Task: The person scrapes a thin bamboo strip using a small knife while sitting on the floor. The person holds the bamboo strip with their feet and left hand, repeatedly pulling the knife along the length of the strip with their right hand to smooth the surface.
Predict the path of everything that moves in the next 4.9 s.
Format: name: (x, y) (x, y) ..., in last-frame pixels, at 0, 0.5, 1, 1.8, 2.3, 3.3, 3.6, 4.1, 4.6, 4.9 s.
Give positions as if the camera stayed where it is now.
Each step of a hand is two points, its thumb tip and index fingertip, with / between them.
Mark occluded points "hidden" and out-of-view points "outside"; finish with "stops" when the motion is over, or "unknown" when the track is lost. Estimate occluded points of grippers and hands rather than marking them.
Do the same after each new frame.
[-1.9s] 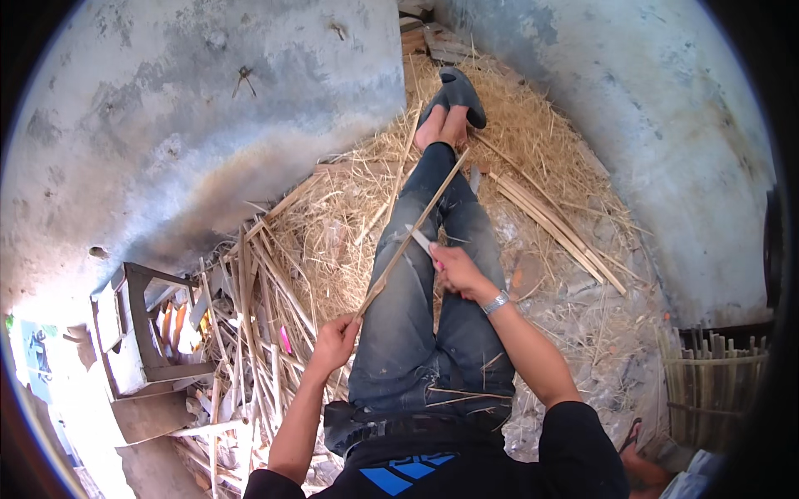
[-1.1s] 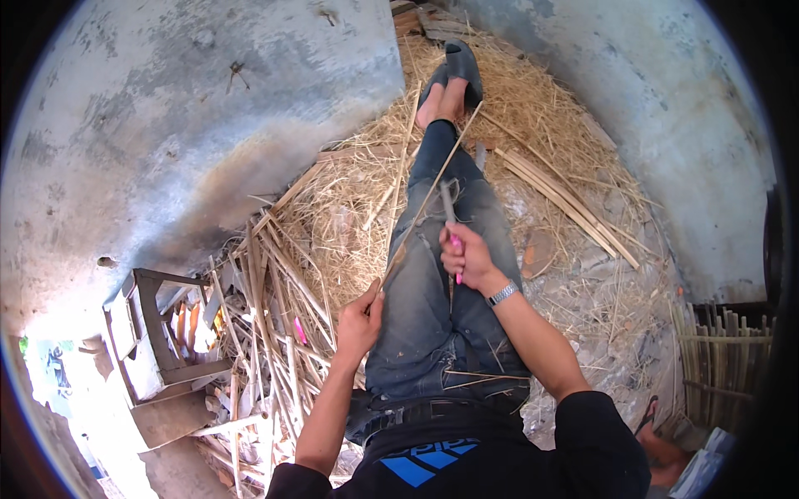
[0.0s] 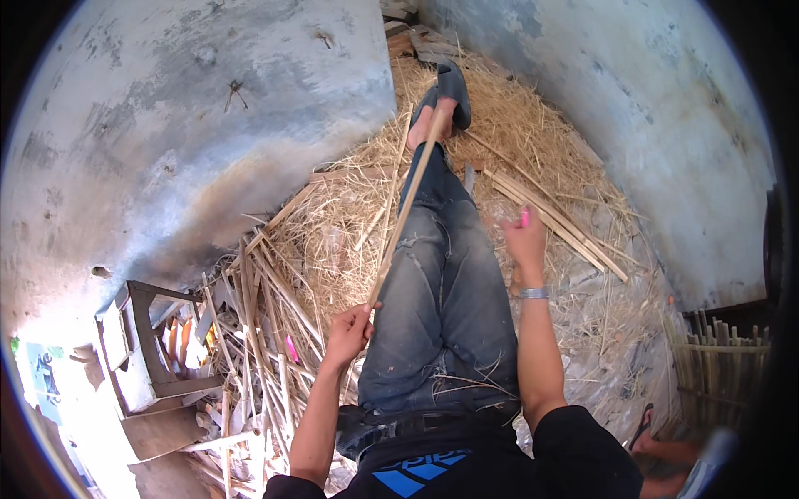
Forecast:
thin bamboo strip: (404, 215) (400, 217) (393, 247) (409, 229) stops
small knife with pink handle: (524, 217) (501, 244) (443, 175) (414, 273) (413, 270) (407, 247) (400, 259) (398, 254) (448, 241) (457, 264)
left hand: (370, 306)/(381, 307) (357, 315)/(364, 321) (344, 342)/(342, 352) (369, 319)/(369, 332) (369, 317)/(366, 330) (371, 313)/(365, 325) stops
right hand: (506, 218)/(520, 209) (496, 237)/(490, 231) (448, 176)/(451, 194) (416, 274)/(432, 295) (417, 258)/(421, 277) (397, 258)/(405, 257) (395, 268)/(401, 267) (392, 269)/(396, 269) (444, 269)/(444, 255) (454, 270)/(449, 255)

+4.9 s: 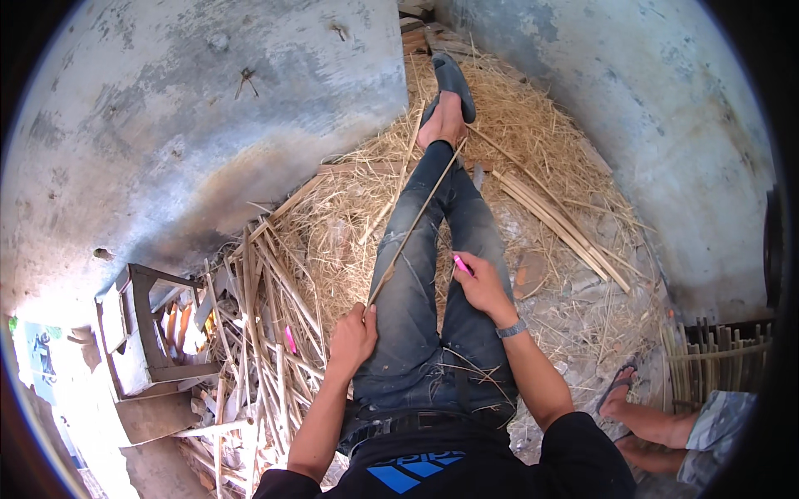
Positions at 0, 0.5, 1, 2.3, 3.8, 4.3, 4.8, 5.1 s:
thin bamboo strip: (415, 225) (418, 222) (413, 227) (418, 237) (409, 251) (387, 289) (399, 272) (384, 295)
small knife with pink handle: (459, 263) (420, 262) (401, 269) (407, 277) (402, 280) (461, 211) (441, 235) (480, 186)
left hand: (372, 308)/(364, 317) (373, 307)/(373, 321) (373, 311)/(376, 331) (373, 319)/(374, 339) (359, 337)/(357, 358) (335, 374)/(335, 395) (345, 350)/(346, 374) (329, 379)/(329, 400)
right hand: (457, 269)/(452, 254) (422, 269)/(431, 273) (398, 274)/(425, 285) (402, 281)/(428, 293) (403, 279)/(427, 289) (455, 212)/(469, 238) (436, 238)/(454, 255) (472, 191)/(483, 217)

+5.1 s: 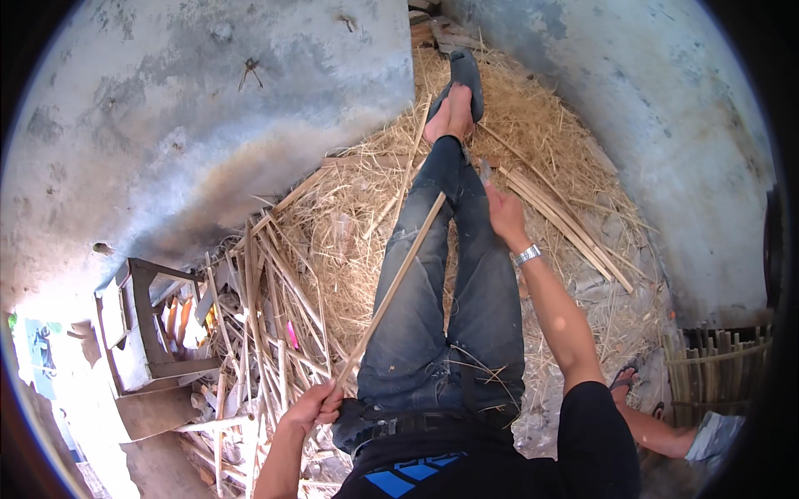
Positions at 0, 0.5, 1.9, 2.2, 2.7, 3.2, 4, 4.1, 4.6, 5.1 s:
thin bamboo strip: (390, 292) (409, 274) (409, 269) (391, 289) (391, 287) (397, 274) (387, 275) (390, 274) (392, 274) (413, 244)
small knife with pink handle: (488, 182) (442, 220) (419, 272) (447, 232) (457, 194) (430, 235) (440, 218) (452, 200) (459, 187) (417, 260)
left hand: (332, 377)/(332, 399) (352, 347)/(356, 372) (351, 355)/(349, 380) (330, 376)/(327, 397) (328, 375)/(327, 397) (335, 358)/(333, 380) (329, 361)/(327, 384) (330, 359)/(327, 383) (332, 360)/(331, 384) (366, 329)/(362, 352)
right hand: (480, 188)/(490, 214) (430, 229)/(449, 243) (418, 273)/(438, 280) (441, 233)/(456, 249) (446, 205)/(465, 228) (416, 248)/(442, 259) (441, 222)/(460, 233) (451, 205)/(469, 220) (459, 190)/(474, 210) (415, 264)/(437, 277)

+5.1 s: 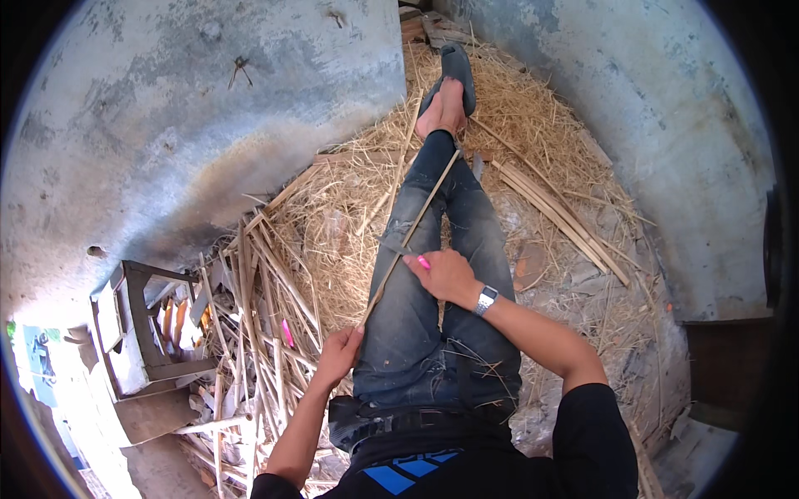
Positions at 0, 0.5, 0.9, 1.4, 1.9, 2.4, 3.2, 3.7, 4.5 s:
thin bamboo strip: (407, 240) (414, 224) (397, 264) (399, 260) (400, 259) (412, 262) (424, 245) (416, 251) (399, 274)
small knife with pink handle: (411, 256) (405, 269) (436, 225) (443, 199) (421, 258) (447, 181) (431, 227) (432, 222) (413, 266)
left hand: (360, 326)/(357, 349) (372, 310)/(368, 333) (353, 356)/(350, 377) (343, 360)/(343, 381) (353, 348)/(354, 368) (355, 355)/(357, 378) (379, 329)/(375, 351) (363, 342)/(361, 363) (341, 363)/(337, 382)
right hand: (409, 259)/(432, 272) (403, 275)/(426, 285) (433, 227)/(452, 243) (441, 200)/(456, 226) (415, 258)/(438, 270) (436, 189)/(455, 209) (412, 238)/(437, 254) (411, 232)/(436, 242) (410, 274)/(436, 283)

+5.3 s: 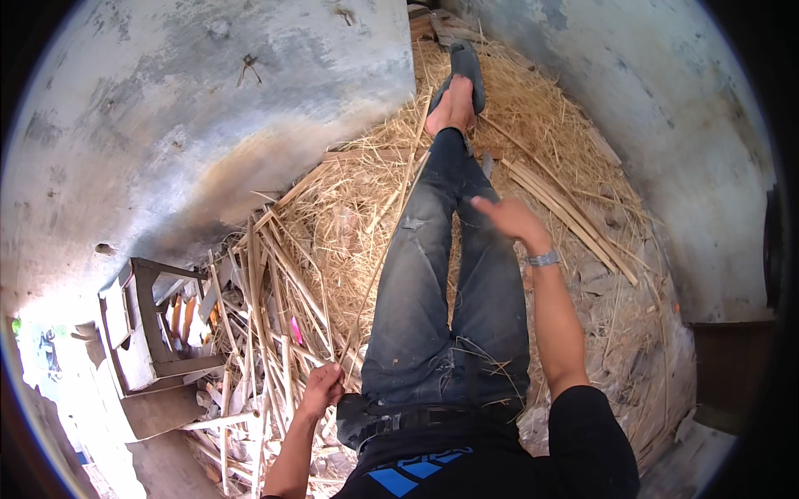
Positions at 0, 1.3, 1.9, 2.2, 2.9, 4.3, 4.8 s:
thin bamboo strip: (378, 266) (403, 265) (400, 273) (401, 272) (395, 274) (389, 273) (396, 270)
small knife with pink handle: hidden (459, 200) (473, 189) (472, 196) (440, 215) (466, 169) (442, 207)
right hand: (476, 197)/(499, 226) (454, 204)/(472, 220) (473, 193)/(487, 214) (470, 195)/(482, 220) (436, 219)/(457, 231) (462, 172)/(478, 191) (437, 214)/(457, 228)

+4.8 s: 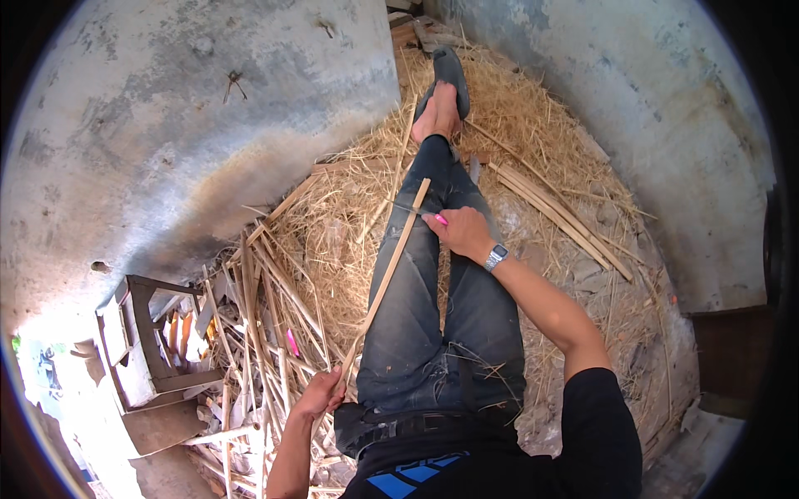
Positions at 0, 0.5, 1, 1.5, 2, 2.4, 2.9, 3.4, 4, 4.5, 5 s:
small knife with pink handle: (428, 215) (412, 236) (438, 198) (448, 181) (432, 218) (462, 190) (432, 212) (450, 190) (439, 220) (413, 262) (412, 271)
left hand: (337, 365)/(339, 395) (337, 369)/(339, 400) (339, 365)/(336, 398) (340, 367)/(336, 398) (335, 367)/(331, 396) (336, 368)/(333, 399) (335, 367)/(333, 401) (338, 365)/(339, 395) (348, 362)/(345, 381) (347, 357)/(341, 373) (355, 357)/(352, 376)
right hand: (423, 222)/(444, 234) (412, 243)/(435, 243) (433, 203)/(450, 214) (442, 184)/(460, 200) (427, 219)/(446, 230) (453, 194)/(465, 217) (432, 212)/(454, 226) (447, 192)/(461, 211) (428, 224)/(447, 236) (410, 273)/(434, 274) (404, 277)/(429, 281)

